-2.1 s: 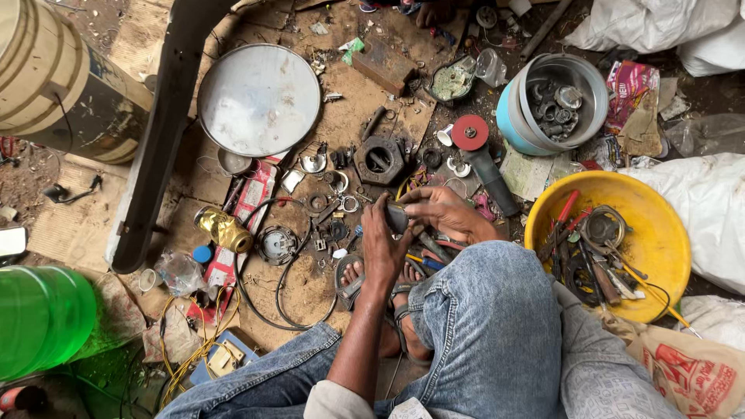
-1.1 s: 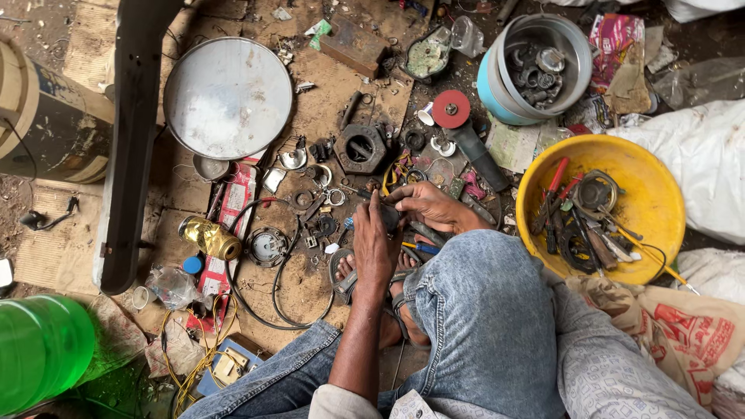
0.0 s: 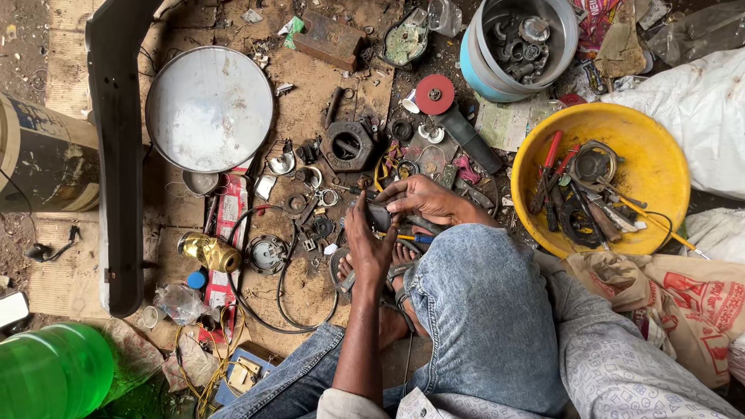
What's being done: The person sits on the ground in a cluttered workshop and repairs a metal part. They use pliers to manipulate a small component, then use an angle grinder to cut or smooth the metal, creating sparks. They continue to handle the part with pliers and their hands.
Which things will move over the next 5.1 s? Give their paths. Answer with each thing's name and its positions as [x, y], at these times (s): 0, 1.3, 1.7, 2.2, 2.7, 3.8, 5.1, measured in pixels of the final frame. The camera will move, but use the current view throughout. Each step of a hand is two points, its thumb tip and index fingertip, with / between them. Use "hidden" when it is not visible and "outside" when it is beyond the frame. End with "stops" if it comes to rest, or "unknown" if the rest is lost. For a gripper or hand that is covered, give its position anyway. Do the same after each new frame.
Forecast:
left hand: [395, 227]/[362, 193] [400, 235]/[376, 196] [360, 218]/[380, 193] [328, 249]/[375, 229] [317, 258]/[374, 251] [299, 280]/[334, 240] [328, 275]/[328, 276]
right hand: [391, 208]/[380, 201] [391, 188]/[384, 194] [509, 51]/[490, 63] [390, 253]/[357, 216] [350, 247]/[344, 238] [365, 289]/[347, 263] [382, 231]/[381, 226]

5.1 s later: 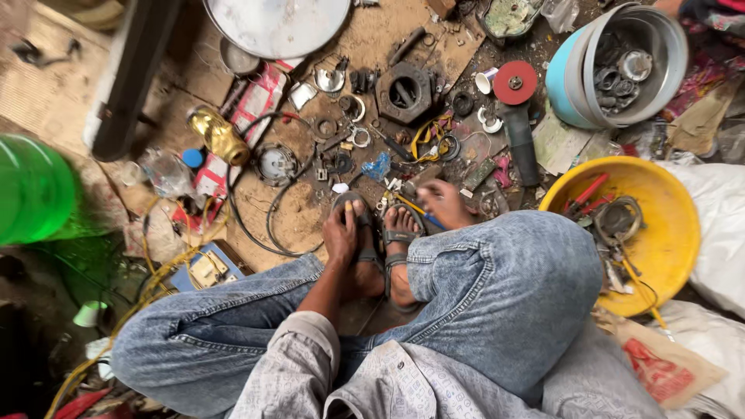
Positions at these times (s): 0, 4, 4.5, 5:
right hand: [416, 189]/[416, 184] outside outside outside

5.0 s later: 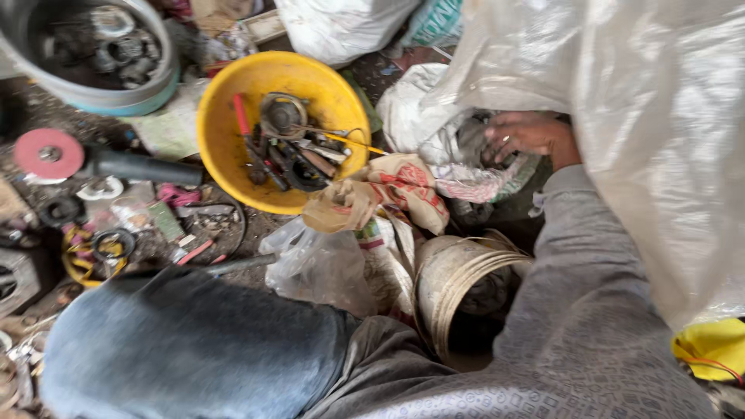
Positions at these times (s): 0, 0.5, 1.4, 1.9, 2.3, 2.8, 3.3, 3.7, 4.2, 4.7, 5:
grimy cast metal engine part: [477, 137] [251, 185] [115, 395] outside outside outside [123, 397] [114, 396] [95, 392] [50, 333] [44, 320]
right hand: [484, 139]/[480, 141] [282, 181]/[248, 152] [95, 412]/[36, 398] outside [15, 372]/outside outside outside outside [97, 417]/[66, 411] [69, 332]/[66, 322] [59, 328]/[52, 320]

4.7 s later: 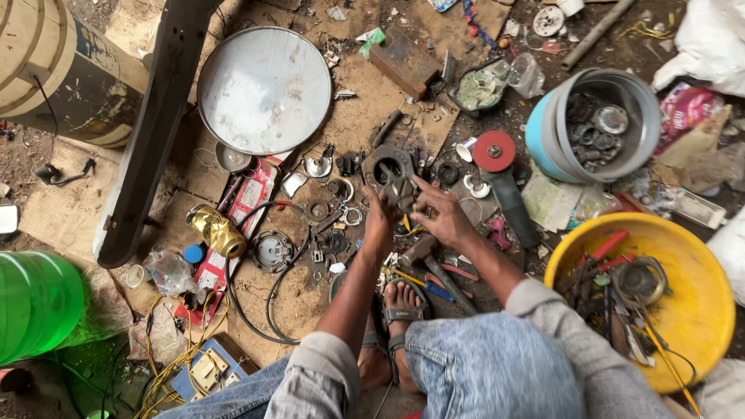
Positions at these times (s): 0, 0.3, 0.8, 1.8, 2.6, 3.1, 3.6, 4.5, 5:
angle grinder with red disc: [505, 189] [505, 189] [505, 189] [512, 197] [498, 213] [468, 205] [445, 205] stops
grimy cast metal engine part: [398, 196] [391, 174] [391, 179] [391, 179] [391, 179] [391, 179] [391, 191] stops
left hand: [366, 190]/[398, 185] [353, 189]/[361, 184] [355, 217]/[364, 220] [472, 298]/[451, 255] [465, 303]/[456, 263] [407, 243]/[380, 198] [400, 214]/[371, 164] [399, 216]/[379, 166] [398, 216]/[379, 166]
right hand: [413, 217]/[421, 212] [397, 194]/[402, 187] [397, 196]/[401, 185] [497, 221]/[491, 207] [479, 230]/[476, 212] [452, 225]/[466, 191] [437, 226]/[452, 192] [440, 232]/[456, 196] [439, 233]/[458, 194]

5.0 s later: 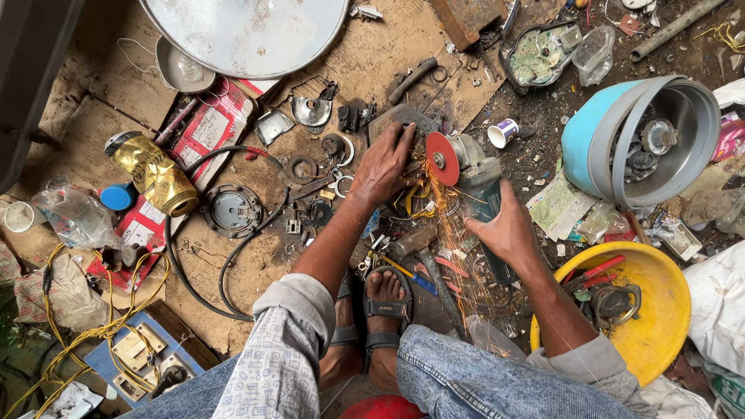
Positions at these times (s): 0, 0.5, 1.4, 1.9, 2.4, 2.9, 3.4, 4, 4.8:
angle grinder with red disc: [478, 196] [478, 193] [480, 198] [485, 184] [484, 180] [483, 180] [473, 178] [480, 174] [518, 194]
left hand: [416, 189]/[409, 124] [416, 189]/[410, 125] [418, 186]/[412, 123] [420, 183]/[415, 127] [417, 178]/[410, 134] [417, 173]/[411, 134] [409, 174]/[400, 135] [407, 155]/[405, 136] [422, 181]/[403, 134]
right hand: [468, 223]/[497, 180] [467, 221]/[495, 180] [468, 225]/[494, 187] [471, 211]/[499, 170] [471, 206]/[494, 169] [468, 207]/[499, 168] [456, 200]/[493, 164] [463, 202]/[499, 157] [493, 209]/[507, 185]

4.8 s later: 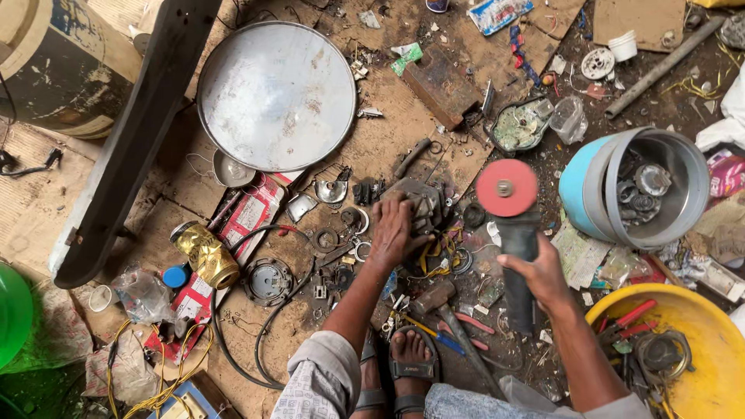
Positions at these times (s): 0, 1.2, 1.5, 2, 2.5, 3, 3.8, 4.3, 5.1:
angle grinder with red disc: [516, 242] [562, 239] [572, 255] [569, 269] [545, 248] [541, 262] [540, 298] stops
grimy cast metal engine part: [417, 211] [419, 214] [419, 214] [419, 214] [419, 214] [419, 214] [410, 234] [378, 260] outside
screwdriver with blue handle and yellow shaft: [436, 336] [436, 336] [436, 336] [436, 336] [436, 336] [436, 336] [464, 336] [483, 336] outside
left hand: [433, 242]/[411, 204] [493, 293]/[509, 275] [507, 327]/[521, 320] [429, 356]/[435, 327] [352, 317]/[349, 310] [322, 319]/[317, 313] [399, 225]/[383, 222] [392, 231]/[376, 230] [279, 377]/[339, 347]
right hand: [500, 260]/[510, 238] [492, 205]/[476, 205] [524, 237]/[503, 231] [524, 263]/[534, 253] [518, 250]/[540, 241] [516, 270]/[549, 252] [433, 354]/[439, 341] [453, 333]/[459, 313] outside

